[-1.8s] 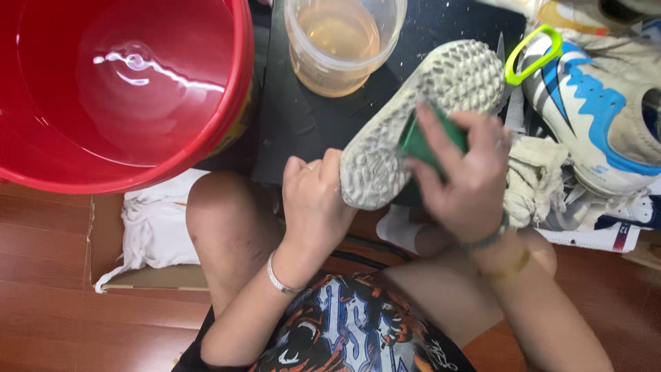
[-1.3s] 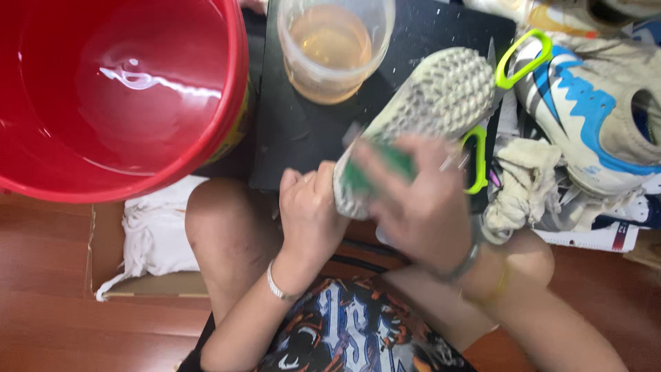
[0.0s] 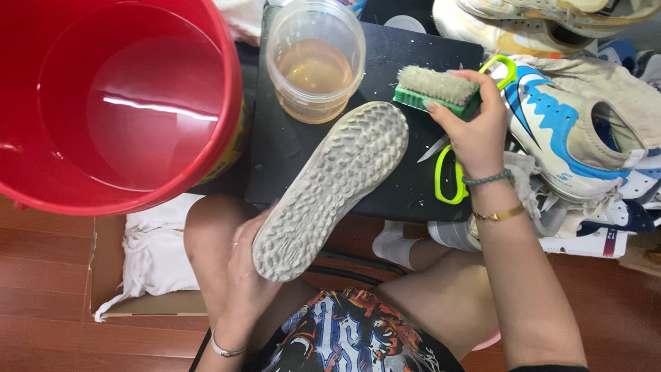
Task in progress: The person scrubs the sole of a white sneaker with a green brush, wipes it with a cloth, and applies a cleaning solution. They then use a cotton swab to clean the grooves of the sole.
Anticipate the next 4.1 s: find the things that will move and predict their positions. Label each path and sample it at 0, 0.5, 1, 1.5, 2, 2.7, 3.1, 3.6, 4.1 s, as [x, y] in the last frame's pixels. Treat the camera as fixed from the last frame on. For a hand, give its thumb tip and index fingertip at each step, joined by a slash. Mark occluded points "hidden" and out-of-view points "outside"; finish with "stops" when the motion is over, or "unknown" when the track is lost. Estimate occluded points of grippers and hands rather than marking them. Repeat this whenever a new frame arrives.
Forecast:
white sneaker with studded sole: [330, 189] [319, 212] [380, 248] [319, 220] [314, 212] [310, 211] [307, 211] [323, 186] [327, 197]
green scrub brush: [437, 93] [403, 112] stops
dirty beige rag: [523, 176] [523, 176] [523, 176] [523, 176] [498, 195] [448, 140] [368, 136] [320, 217] [363, 245]
left hand: [295, 249]/[265, 217] [288, 267]/[273, 240] [316, 293]/[308, 252] [279, 277]/[265, 249] [283, 268]/[264, 245] [286, 266]/[263, 236] [286, 266]/[264, 238] [297, 266]/[260, 239] [301, 270]/[280, 243]
right hand: [428, 109]/[452, 74] [436, 218]/[463, 190] [455, 283]/[433, 206] [438, 218]/[457, 184] [533, 192]/[554, 186] [454, 148]/[504, 125] [377, 160]/[361, 125] [314, 234]/[297, 208] [379, 238]/[376, 212]

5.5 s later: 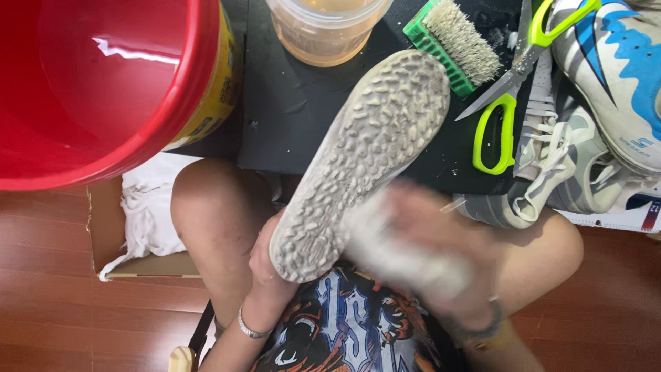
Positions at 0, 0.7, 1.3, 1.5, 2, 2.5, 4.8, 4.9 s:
dirty beige rag: [398, 253] [339, 285] [347, 247] [489, 186] [547, 143] [588, 225] [553, 135] [553, 135]
left hand: [313, 238]/[287, 211] [310, 235]/[278, 206] [313, 228]/[279, 204] [324, 227]/[291, 199] [326, 256]/[290, 203] [430, 289]/[417, 273] unknown
right hand: [396, 248]/[397, 218] [339, 297]/[326, 274] [356, 264]/[340, 242] [495, 206]/[503, 169] [510, 160]/[557, 117] [611, 268]/outside outside outside

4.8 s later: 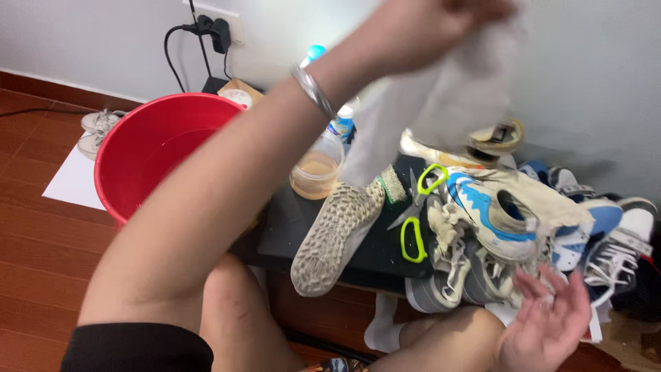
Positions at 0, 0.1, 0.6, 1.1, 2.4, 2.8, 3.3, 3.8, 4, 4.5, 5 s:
white sneaker with studded sole: [335, 234] [335, 234] [335, 234] [335, 234] [356, 220] [357, 223] [355, 225] [356, 222] stops
white sock-like cloth: [439, 98] [475, 176] [480, 331] [386, 281] [375, 255] [373, 276] [363, 229] [372, 274] [369, 286] [344, 277] [373, 280]
left hand: [493, 13]/[505, 14] [554, 99]/[584, 75] [464, 302]/[468, 273] [344, 302]/[288, 240] [331, 265]/[309, 237] [330, 263]/[308, 236] [329, 262]/[306, 235] [334, 262]/[306, 232] [333, 263]/[306, 233] [328, 262]/[308, 235] [328, 265]/[308, 235]
right hand: [541, 299]/[572, 284] [549, 310]/[608, 282] [552, 339]/[512, 281] [385, 276]/[388, 263] [359, 288]/[359, 267] [377, 303]/[372, 282] [363, 249]/[363, 238] [358, 308]/[356, 290] [366, 310]/[361, 294] [342, 302]/[336, 283] [384, 281]/[371, 261]

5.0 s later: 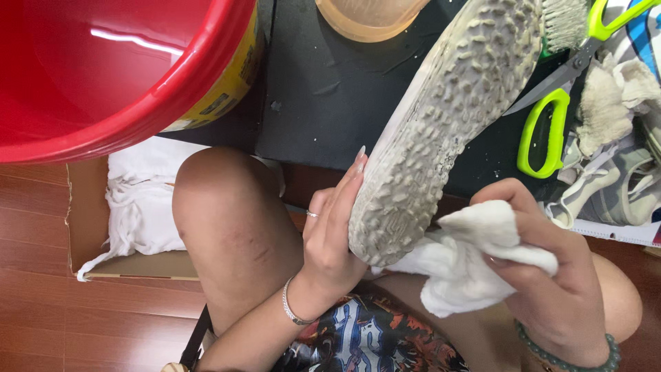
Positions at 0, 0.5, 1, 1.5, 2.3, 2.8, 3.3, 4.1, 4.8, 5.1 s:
white sneaker with studded sole: [439, 122] [447, 123] [441, 126] [451, 125] [455, 128] [451, 124] [455, 134] [459, 133] [454, 144] [450, 141]
white sock-like cloth: [470, 256] [412, 238] [445, 215] [415, 216] [427, 210] [481, 192] [459, 267] [449, 264] [466, 251] [487, 274]
left hand: [381, 212]/[354, 168] [381, 215]/[363, 172] [381, 218]/[363, 173] [390, 220]/[366, 177] [389, 209]/[366, 170] [385, 209]/[365, 167] [389, 214]/[372, 172] [390, 225]/[390, 179] [391, 220]/[384, 171] [387, 212]/[376, 164]
right hand: [493, 259]/[471, 222] [409, 267]/[395, 252] [471, 241]/[455, 237] [439, 241]/[428, 237] [451, 233]/[443, 224] [500, 209]/[500, 189] [471, 277]/[480, 250] [417, 278]/[425, 230] [423, 262]/[422, 222] [440, 292]/[447, 249]

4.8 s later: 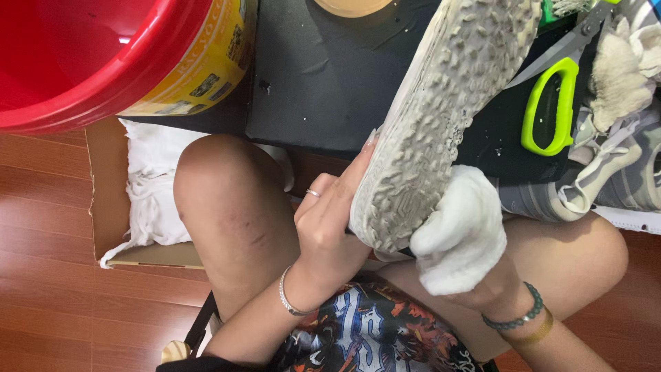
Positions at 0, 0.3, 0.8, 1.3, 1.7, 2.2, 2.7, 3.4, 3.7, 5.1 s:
white sock-like cloth: [460, 232] [480, 256] [465, 246] [430, 260] [424, 266] [434, 261] [441, 260] [454, 232] [429, 228] [408, 210]
left hand: [381, 201]/[369, 146] [379, 193]/[361, 139] [379, 194]/[361, 140] [384, 200]/[358, 145] [381, 204]/[363, 157] [383, 199]/[364, 159] [380, 197]/[362, 160] [384, 195]/[358, 147] [378, 197]/[353, 147] [367, 202]/[340, 146]
right hand: [414, 244]/[414, 202] [431, 275]/[439, 230] [424, 258]/[431, 214] [388, 273]/[395, 230] [399, 291]/[417, 246] [419, 277]/[454, 237] [430, 298]/[454, 251] [416, 257]/[446, 218] [403, 253]/[417, 244] [398, 249]/[387, 240]

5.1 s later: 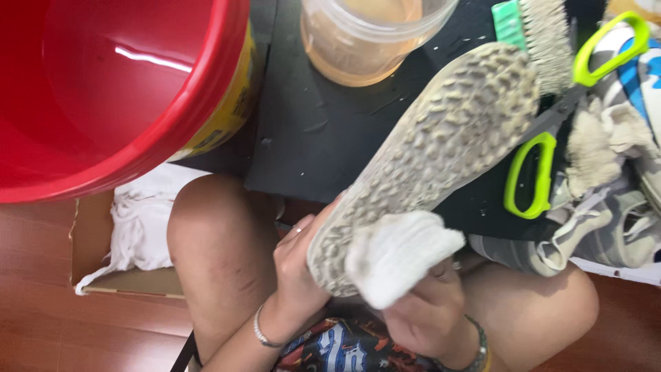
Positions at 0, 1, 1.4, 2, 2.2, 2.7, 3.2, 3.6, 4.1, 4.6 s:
white sneaker with studded sole: [423, 165] [403, 173] [402, 178] [399, 184] [393, 184] [402, 179] [406, 174] [402, 182] [398, 194] [409, 193]
white sock-like cloth: [401, 255] [429, 166] [423, 202] [532, 139] [485, 89] [407, 148] [397, 186] [513, 243] [396, 155] [474, 179]
left hand: [362, 245]/[340, 194] [367, 245]/[336, 202] [360, 249]/[331, 209] [366, 248]/[338, 205] [362, 248]/[339, 207] [353, 243]/[335, 204] [355, 244]/[331, 201] [354, 247]/[329, 205] [353, 250]/[330, 208] [351, 249]/[334, 210]
right hand: [390, 292]/[380, 285] [438, 209]/[427, 179] [428, 251]/[410, 231] [574, 125]/[604, 72] [432, 125]/[486, 59] [402, 184]/[382, 157] [400, 234]/[372, 208] [569, 237]/[533, 211] [417, 180]/[389, 154] [510, 178]/[485, 163]

